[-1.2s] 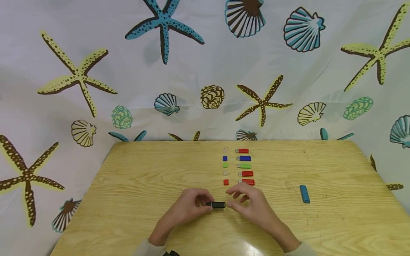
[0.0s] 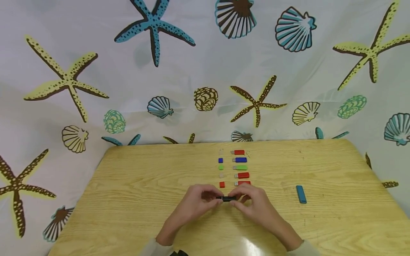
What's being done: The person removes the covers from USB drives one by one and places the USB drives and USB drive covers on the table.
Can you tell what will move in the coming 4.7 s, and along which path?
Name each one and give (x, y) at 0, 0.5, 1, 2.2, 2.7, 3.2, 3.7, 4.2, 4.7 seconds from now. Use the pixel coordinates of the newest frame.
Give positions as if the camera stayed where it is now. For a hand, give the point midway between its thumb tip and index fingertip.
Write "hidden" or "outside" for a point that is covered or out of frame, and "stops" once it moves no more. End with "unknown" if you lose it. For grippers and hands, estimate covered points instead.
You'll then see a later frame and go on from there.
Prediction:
black USB drive: (229, 198) (234, 191) (236, 185) (241, 184) (241, 188) stops
black USB cap: (219, 198) (225, 190) (227, 184) (231, 184) (230, 187) stops
left hand: (211, 192) (215, 184) (217, 178) (221, 179) (221, 181) stops
right hand: (216, 193) (220, 186) (223, 179) (226, 179) (226, 181) stops

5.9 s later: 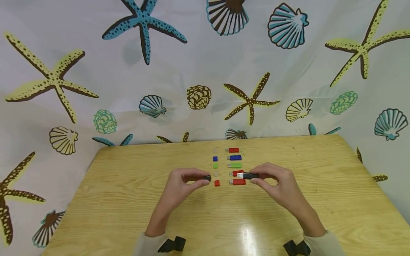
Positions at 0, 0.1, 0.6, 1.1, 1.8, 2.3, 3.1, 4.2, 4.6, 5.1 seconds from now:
black USB drive: (250, 176) (251, 175) (249, 178) (246, 180) (244, 185) (242, 188) (242, 192) stops
black USB cap: (208, 178) (207, 177) (209, 179) (211, 182) (216, 187) (216, 190) (217, 193) stops
left hand: (198, 173) (198, 172) (200, 174) (202, 176) (206, 181) stops
right hand: (235, 172) (236, 171) (235, 173) (232, 175) (229, 179) (228, 182) (228, 185) (229, 184) (232, 180) (241, 180)

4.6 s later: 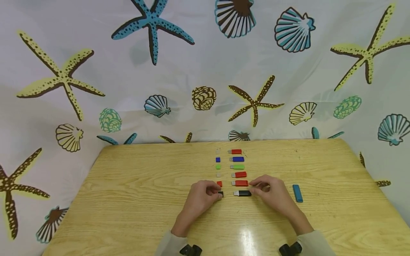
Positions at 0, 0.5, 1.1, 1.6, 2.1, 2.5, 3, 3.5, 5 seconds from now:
teal USB drive: (298, 196) (298, 196) (298, 196) (298, 196) (297, 194) (300, 195) (299, 199) (293, 202) (272, 209)
teal USB cap: (296, 187) (296, 187) (296, 187) (296, 187) (295, 187) (294, 189) (291, 193) (285, 197) (263, 203)
left hand: (210, 186) (209, 184) (211, 181) (216, 182) (222, 183) (228, 186) (233, 188) (237, 188) (246, 193)
right hand: (235, 181) (243, 181) (259, 181) (270, 183) (274, 186) (278, 188) (277, 192) (272, 195) (253, 201)

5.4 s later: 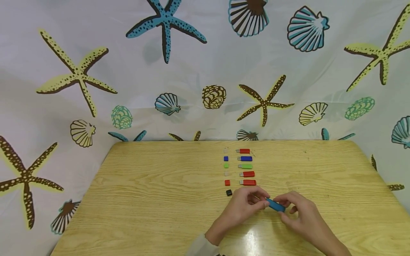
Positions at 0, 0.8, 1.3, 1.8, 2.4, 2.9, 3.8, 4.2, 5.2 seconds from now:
teal USB drive: (278, 207) (269, 202) (263, 199) (258, 201) (254, 202) (251, 205) (259, 206) (261, 204) (259, 207)
teal USB cap: (268, 202) (259, 198) (253, 195) (248, 198) (244, 200) (240, 203) (222, 202) (221, 204) (226, 206)
left hand: (252, 193) (245, 190) (240, 189) (235, 192) (231, 192) (228, 194) (213, 193) (210, 195) (214, 196)
right hand: (258, 199) (251, 195) (246, 193) (242, 195) (239, 196) (236, 198) (244, 200) stops

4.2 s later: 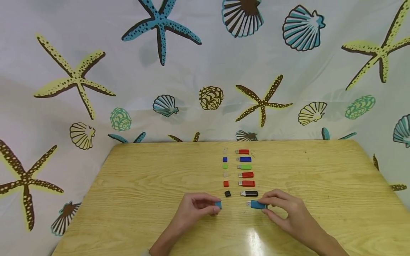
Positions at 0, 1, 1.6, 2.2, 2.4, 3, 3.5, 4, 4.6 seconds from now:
teal USB cap: (218, 206) (223, 208) (225, 208) (227, 208) stops
left hand: (208, 196) (212, 197) (214, 199) stops

